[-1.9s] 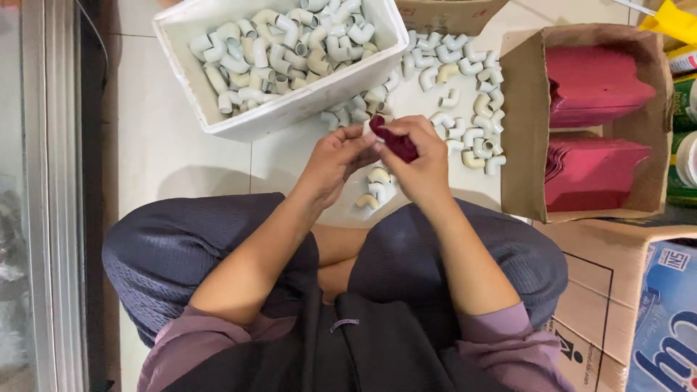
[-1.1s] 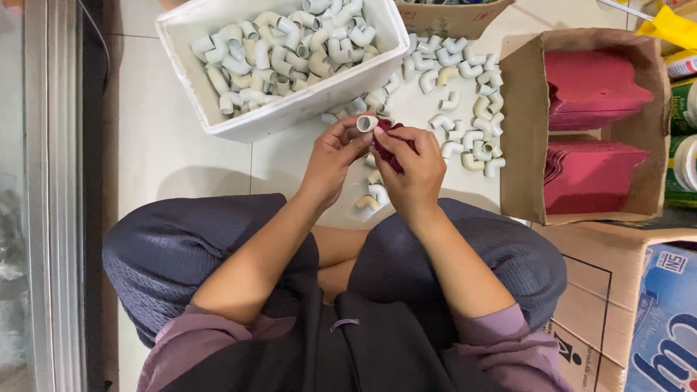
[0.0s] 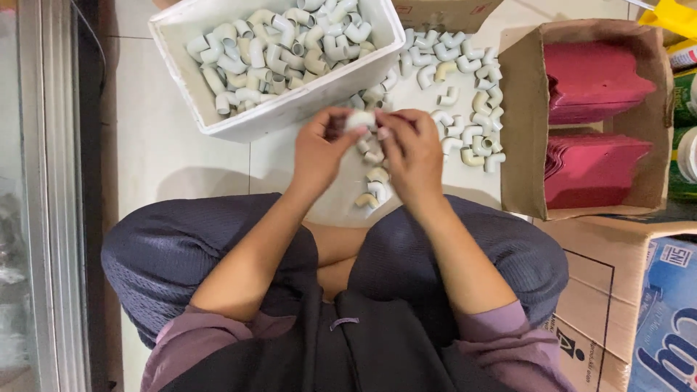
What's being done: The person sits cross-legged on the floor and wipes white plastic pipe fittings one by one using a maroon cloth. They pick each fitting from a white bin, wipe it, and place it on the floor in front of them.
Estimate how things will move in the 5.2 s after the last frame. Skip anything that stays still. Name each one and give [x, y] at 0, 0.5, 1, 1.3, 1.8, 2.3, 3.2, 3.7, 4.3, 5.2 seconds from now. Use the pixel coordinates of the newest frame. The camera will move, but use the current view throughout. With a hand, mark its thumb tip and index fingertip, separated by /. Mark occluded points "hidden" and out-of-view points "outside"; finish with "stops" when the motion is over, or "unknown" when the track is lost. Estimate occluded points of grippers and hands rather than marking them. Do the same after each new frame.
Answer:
maroon cloth: [397, 136] [422, 122] [415, 125] [360, 120] [402, 131] [406, 145] [400, 143] [401, 139] [398, 153] [450, 117]
cream plastic elbow fitting: [366, 199] [366, 199] [370, 175] [372, 160] [377, 133] [378, 126] [371, 124] [378, 130] [374, 138] hidden
left hand: [366, 132]/[355, 114] [368, 157]/[367, 150] [367, 175]/[360, 168] [362, 143]/[353, 129] [382, 145]/[371, 127] [376, 138]/[369, 119] [370, 134]/[375, 126] [371, 129]/[384, 128] [372, 132]/[367, 126] [340, 129]/[335, 124]
right hand: [384, 129]/[379, 114] [416, 121]/[429, 103] [417, 117]/[423, 105] [363, 141]/[357, 116] [416, 115]/[405, 103] [385, 138]/[397, 124] [379, 136]/[391, 127] [387, 138]/[391, 120] [372, 153]/[376, 137] [454, 110]/[454, 102]

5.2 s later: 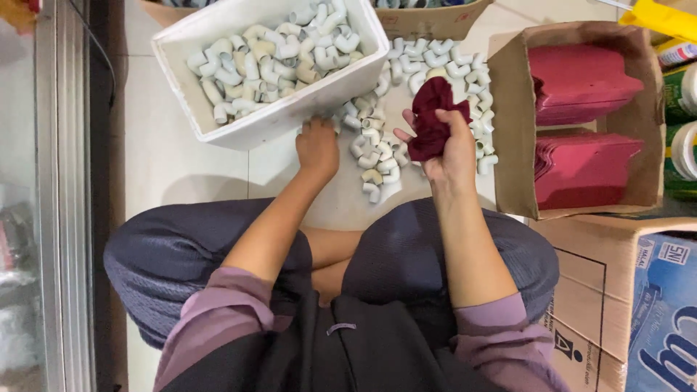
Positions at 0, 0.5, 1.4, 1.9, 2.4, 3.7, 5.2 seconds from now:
maroon cloth: [432, 118] [423, 115] [369, 148] [379, 150] [381, 143] [400, 135] [383, 150]
white plastic elbow fitting: hidden [340, 152] [344, 146] [355, 128] [352, 139] hidden hidden
white plastic elbow fitting: [371, 192] [371, 192] [371, 192] [371, 192] [371, 192] [371, 192] [365, 141]
left hand: [333, 135]/[328, 130] [338, 157]/[328, 149] [346, 148]/[345, 137] [349, 137]/[341, 127] [358, 150]/[352, 126] [271, 94]/[281, 87] [365, 152]/[358, 132]
right hand: [434, 111]/[436, 104] [420, 114]/[430, 106] [349, 148]/[352, 134] [369, 127]/[375, 133] [361, 140]/[370, 127] [404, 112]/[402, 118] [378, 131]/[368, 129]

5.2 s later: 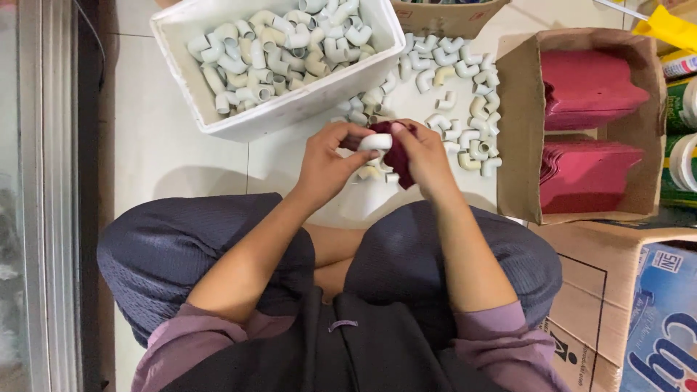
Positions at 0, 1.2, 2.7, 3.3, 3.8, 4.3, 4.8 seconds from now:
maroon cloth: [396, 152] [387, 152] [403, 138] [380, 131] [393, 149] [383, 144] [379, 152]
white plastic elbow fitting: [376, 142] [368, 127] hidden hidden hidden hidden hidden
cream plastic elbow fitting: [371, 172] [371, 172] hidden [359, 139] [367, 146] [360, 129] [367, 123]
left hand: [378, 154]/[371, 133] [368, 132]/[354, 119] [362, 186]/[372, 174] [369, 144]/[355, 132] [373, 155]/[369, 126] [359, 129]/[365, 128] [359, 133]/[365, 123]
right hand: [393, 132]/[382, 130] [365, 141]/[372, 138] [412, 113]/[401, 121] [369, 136]/[378, 109] [372, 145]/[375, 134] [367, 148]/[369, 134] [364, 150]/[364, 139]

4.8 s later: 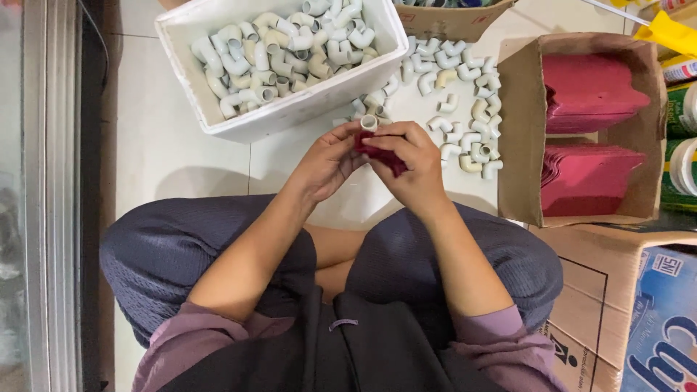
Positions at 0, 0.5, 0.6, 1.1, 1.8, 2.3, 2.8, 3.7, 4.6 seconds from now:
maroon cloth: [381, 154] [389, 147] [393, 141] [438, 122] [429, 119] [359, 138] [391, 153] [392, 158] [429, 133]
cream plastic elbow fitting: [369, 124] [369, 137] [370, 140] hidden hidden hidden hidden hidden hidden
white plastic elbow fitting: hidden hidden hidden hidden hidden hidden [368, 139] [369, 137] [251, 68]
left hand: [361, 135]/[367, 125] [380, 150]/[372, 122] [379, 145]/[372, 120] [376, 89]/[376, 83] [360, 170]/[363, 152] [364, 154]/[353, 139] [365, 148]/[362, 128] [364, 146]/[352, 125] [237, 77]/[280, 71]
right hand: [367, 151]/[366, 140] [368, 151]/[374, 128] [374, 144]/[385, 132] [430, 111]/[431, 121] [418, 114]/[422, 117] [360, 151]/[354, 134] [374, 144]/[375, 127] [377, 146]/[377, 155] [441, 108]/[436, 109]

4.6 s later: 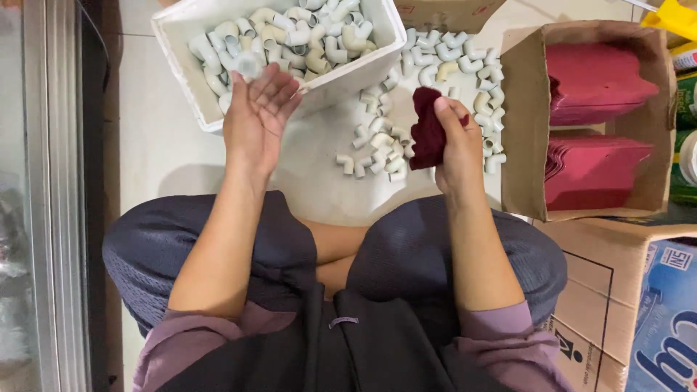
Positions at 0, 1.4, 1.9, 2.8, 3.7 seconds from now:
maroon cloth: [429, 127] [371, 122] [398, 153] [400, 139] [417, 122]
white plastic elbow fitting: [345, 163] hidden [369, 130] [373, 136] hidden
left hand: [233, 74]/[277, 67] [359, 137]/[356, 130] [369, 138]/[361, 118] [367, 137]/[377, 123] [272, 80]/[237, 54]
right hand: [441, 102]/[436, 102] [361, 138]/[357, 120] [376, 136]/[378, 126] [385, 132]/[387, 121] [412, 113]/[409, 98]

